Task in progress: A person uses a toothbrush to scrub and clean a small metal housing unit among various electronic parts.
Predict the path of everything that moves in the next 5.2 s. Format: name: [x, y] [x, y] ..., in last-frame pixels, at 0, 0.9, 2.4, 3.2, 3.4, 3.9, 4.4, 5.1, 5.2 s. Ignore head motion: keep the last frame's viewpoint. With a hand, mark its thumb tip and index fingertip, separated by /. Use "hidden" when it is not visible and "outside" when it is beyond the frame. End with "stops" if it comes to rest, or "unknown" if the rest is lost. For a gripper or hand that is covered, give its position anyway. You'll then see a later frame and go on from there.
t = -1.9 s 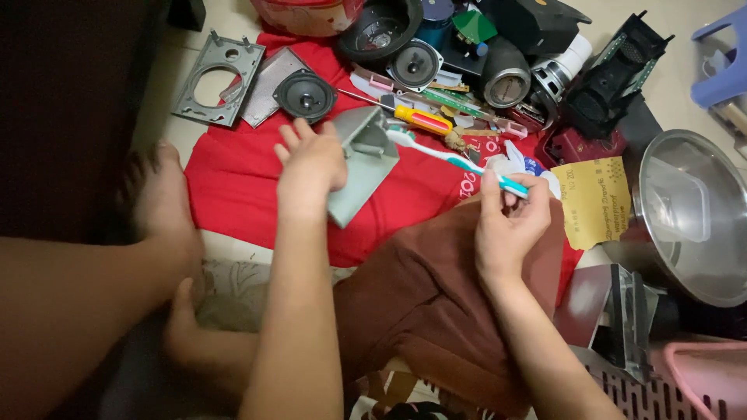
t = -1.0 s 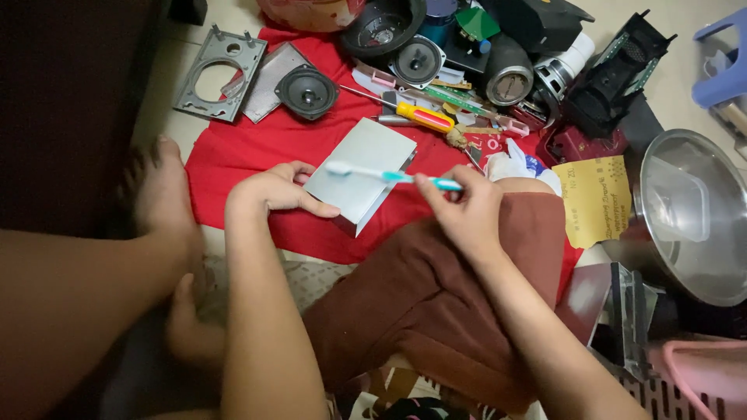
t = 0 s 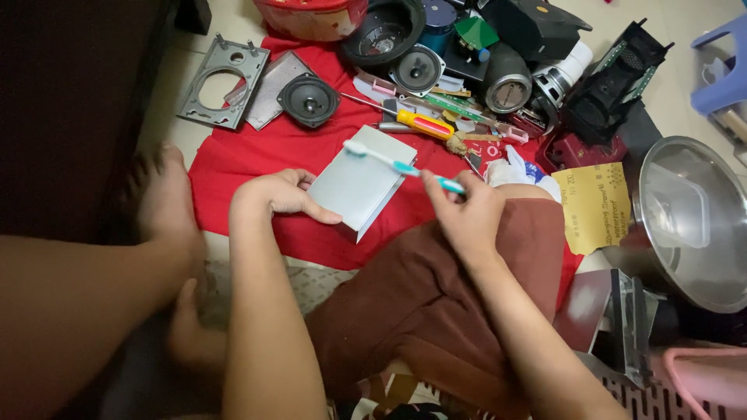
white and teal toothbrush: [407, 169] [396, 179] [402, 178] [395, 188] [396, 190] [418, 176] [428, 172] [418, 187] [430, 176]
right hand: [420, 184]/[445, 204] [413, 189]/[444, 209] [422, 187]/[452, 209] [419, 194]/[449, 213] [418, 195]/[450, 215] [431, 194]/[462, 213] [440, 194]/[471, 212] [438, 196]/[472, 217] [442, 197]/[476, 220]

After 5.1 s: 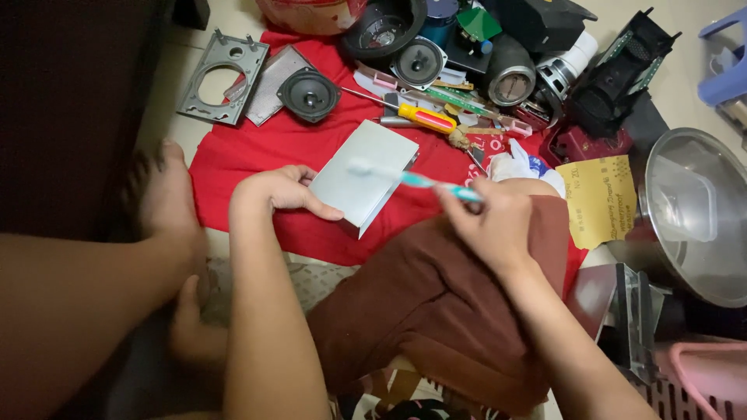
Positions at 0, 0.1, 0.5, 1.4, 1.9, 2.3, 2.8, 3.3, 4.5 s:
white and teal toothbrush: [418, 181] [431, 170] [416, 183] [431, 173] [426, 173] [403, 198] [408, 191] [405, 192] [424, 171]

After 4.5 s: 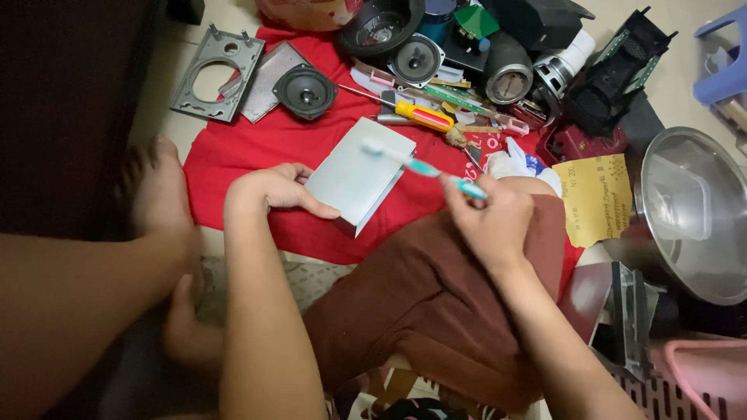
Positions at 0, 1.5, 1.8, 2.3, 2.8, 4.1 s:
white and teal toothbrush: [425, 169] [451, 165] [443, 168] [435, 177] [427, 195] [447, 156]
right hand: [436, 190]/[469, 210] [468, 184]/[505, 210] [457, 184]/[497, 210] [455, 191]/[492, 213] [456, 196]/[485, 213] [459, 175]/[493, 201]

